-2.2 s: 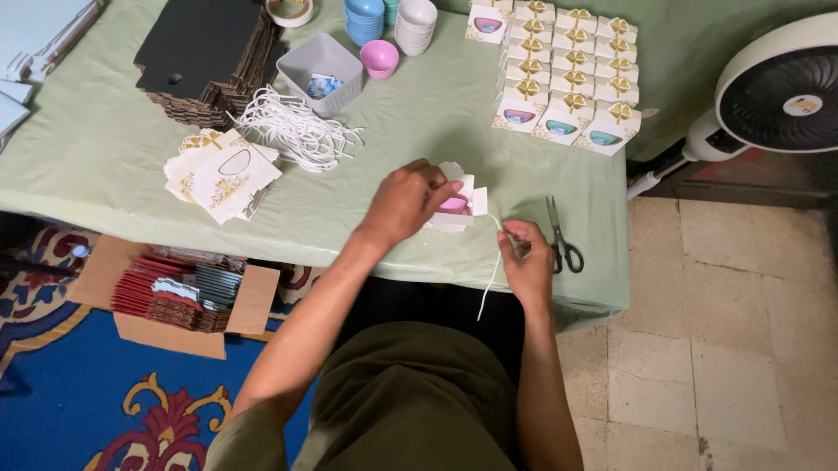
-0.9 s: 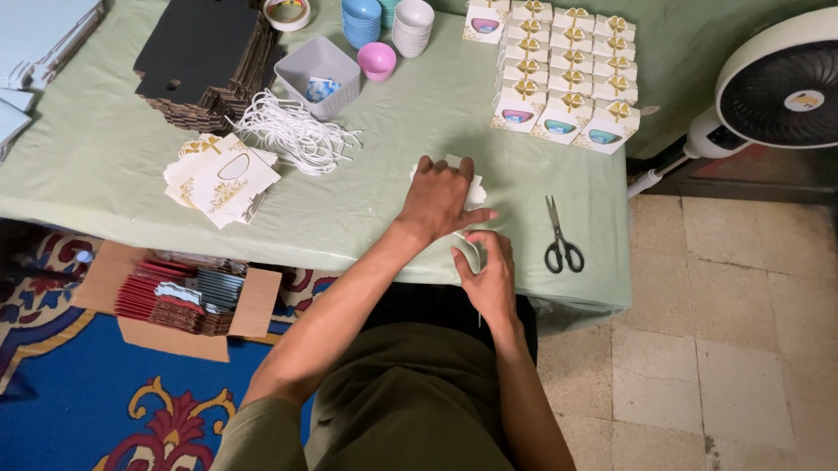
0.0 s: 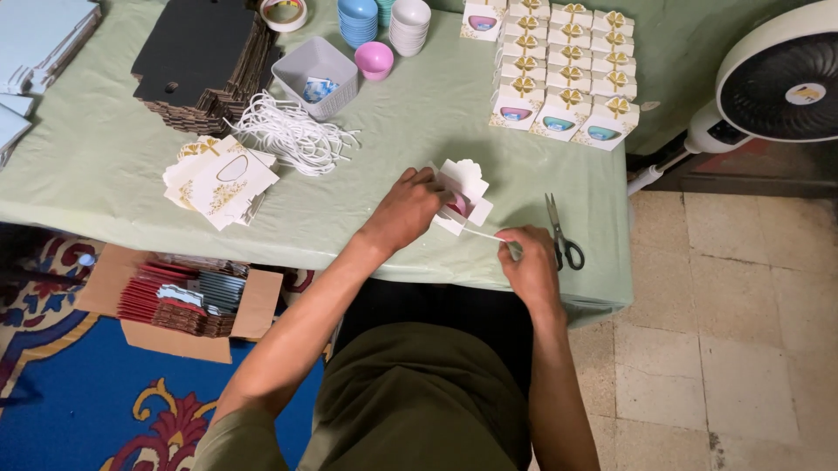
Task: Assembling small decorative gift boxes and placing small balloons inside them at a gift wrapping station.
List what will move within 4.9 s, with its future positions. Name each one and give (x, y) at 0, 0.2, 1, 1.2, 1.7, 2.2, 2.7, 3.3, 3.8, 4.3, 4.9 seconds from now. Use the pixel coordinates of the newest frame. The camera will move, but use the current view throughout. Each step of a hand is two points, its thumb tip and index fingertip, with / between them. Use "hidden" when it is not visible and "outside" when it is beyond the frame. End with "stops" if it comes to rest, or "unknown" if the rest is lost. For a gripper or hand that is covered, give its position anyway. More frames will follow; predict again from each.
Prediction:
left hand: (435, 203)/(447, 206) (434, 202)/(447, 202) (489, 225)/(474, 199) (478, 213)/(473, 199) (470, 203)/(470, 197) (468, 204)/(466, 203) (467, 203)/(464, 204) (469, 203)/(466, 206) (471, 204)/(468, 209) (467, 206)/(473, 206) (456, 196)/(465, 187)
right hand: (503, 250)/(498, 239) (510, 247)/(508, 239) (503, 242)/(507, 246) (496, 240)/(503, 245) (498, 240)/(506, 224) (482, 232)/(494, 206) (477, 221)/(483, 210) (473, 218)/(485, 203) (475, 217)/(489, 199) (478, 208)/(490, 197) (484, 209)/(486, 190)

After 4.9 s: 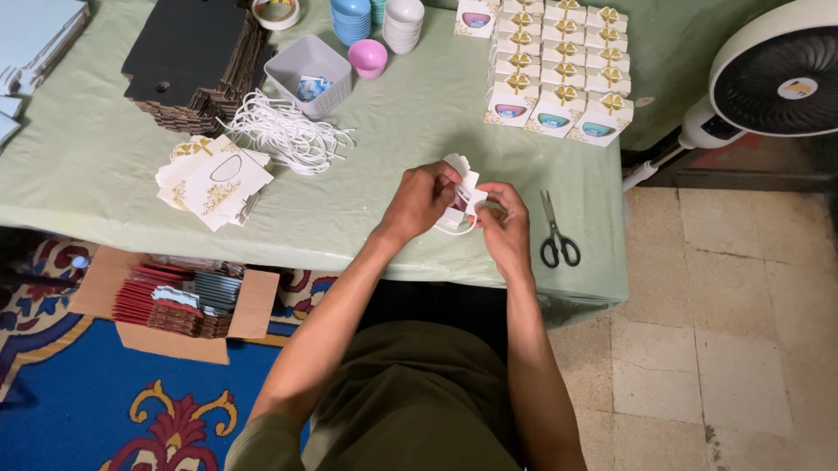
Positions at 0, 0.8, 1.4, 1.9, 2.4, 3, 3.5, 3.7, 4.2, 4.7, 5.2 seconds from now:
white cord: (465, 229) (458, 228) (460, 195) (467, 198) (469, 210) (470, 206) stops
left hand: (451, 194)/(460, 185) (444, 181)/(447, 171) (454, 182)/(456, 172) (465, 184)/(456, 176) (461, 195)/(469, 184) (460, 201)/(469, 196) (462, 199)/(457, 197) (461, 198)/(455, 196) (461, 198)/(463, 192) stops
right hand: (479, 206)/(481, 188) (463, 200)/(463, 189) (460, 201)/(467, 186) (470, 196)/(473, 167) (470, 191)/(476, 175) (472, 191)/(480, 179) (473, 191)/(480, 183) (473, 192)/(481, 183) (473, 191)/(481, 184) (474, 193)/(486, 187) (471, 197)/(489, 193)

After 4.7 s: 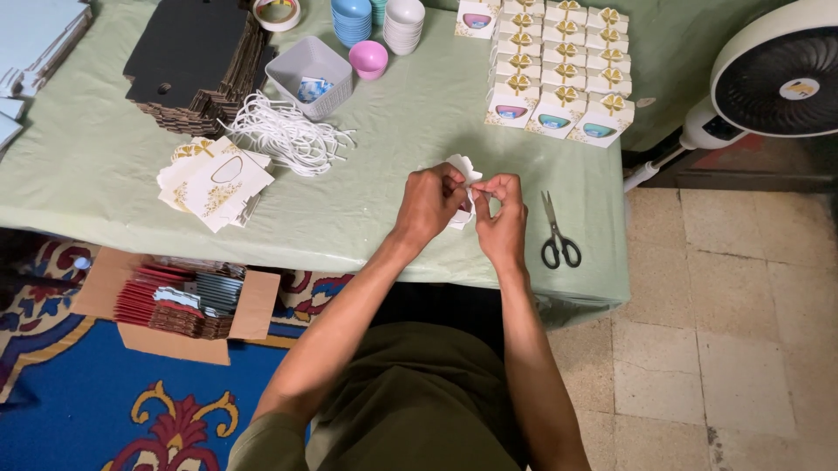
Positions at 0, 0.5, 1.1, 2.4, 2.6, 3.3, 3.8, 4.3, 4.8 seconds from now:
white cord: (471, 205) (468, 203) (470, 204) (468, 203) (468, 201) (463, 193) stops
right hand: (476, 193)/(487, 187) (472, 198)/(490, 193) (473, 192)/(494, 189) (467, 198)/(492, 190) (468, 197)/(492, 189) (470, 201)/(489, 191) (469, 199)/(491, 192) (468, 198)/(492, 192) (465, 199)/(470, 188)

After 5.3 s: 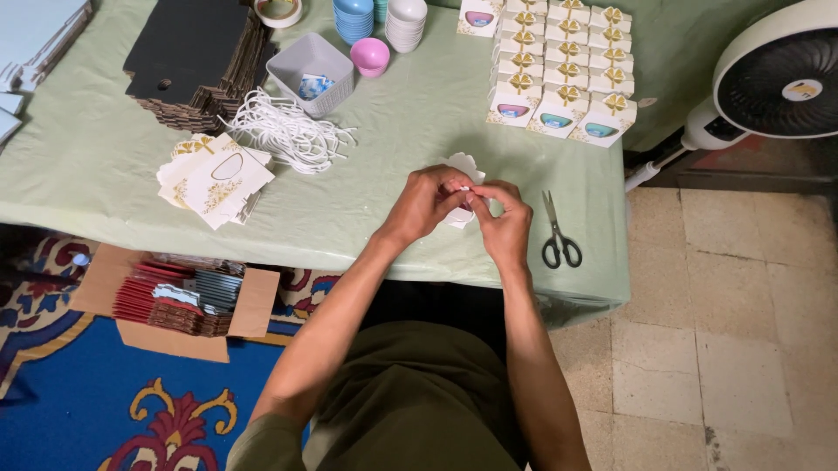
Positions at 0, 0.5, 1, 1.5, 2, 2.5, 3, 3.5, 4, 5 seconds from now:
white cord: (463, 190) (461, 187) (462, 189) (464, 185) (464, 187) (465, 188) (466, 189) (467, 190) (465, 206) (465, 230)
right hand: (468, 197)/(472, 188) (467, 196)/(470, 189) (467, 196)/(468, 189) (464, 198)/(469, 186) (465, 196)/(468, 190) (465, 196)/(466, 191) (465, 196)/(466, 192) (466, 196)/(467, 193) (490, 208)/(502, 194) (474, 215)/(484, 201)

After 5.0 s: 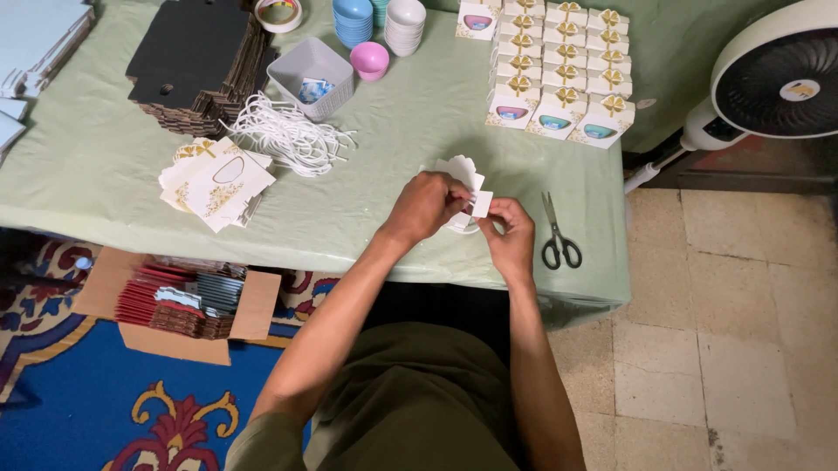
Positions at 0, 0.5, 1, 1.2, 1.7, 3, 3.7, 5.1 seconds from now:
left hand: (463, 204)/(469, 204) (456, 186)/(464, 182) (430, 182)/(426, 173) (434, 186)/(428, 179) (429, 188)/(423, 171) (454, 230)/(445, 194) (450, 211)/(442, 190) (449, 198)/(443, 189)
right hand: (474, 215)/(483, 202) (491, 212)/(500, 198) (487, 196)/(495, 193) (490, 199)/(495, 194) (475, 196)/(492, 188) (478, 198)/(481, 187) (465, 186)/(481, 165) (467, 203)/(479, 184)

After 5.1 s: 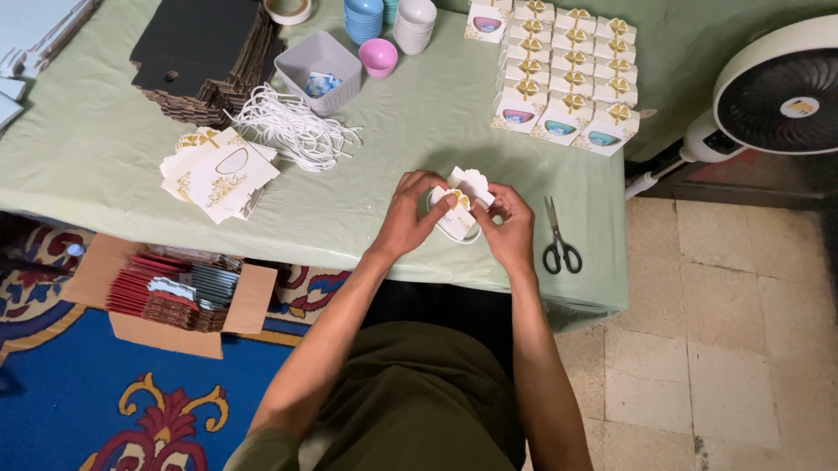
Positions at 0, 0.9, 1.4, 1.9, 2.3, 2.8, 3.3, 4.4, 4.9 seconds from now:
left hand: (455, 200)/(449, 191) (449, 192)/(437, 173) (449, 208)/(444, 180) (443, 213)/(441, 178) (443, 212)/(441, 178) (444, 215)/(447, 178) stops
right hand: (472, 206)/(484, 187) (474, 205)/(476, 192) (463, 208)/(480, 182) (464, 205)/(479, 169) (469, 202)/(459, 179) (463, 211)/(454, 178) (467, 198)/(474, 177) (463, 186)/(467, 183) (463, 200)/(470, 176)

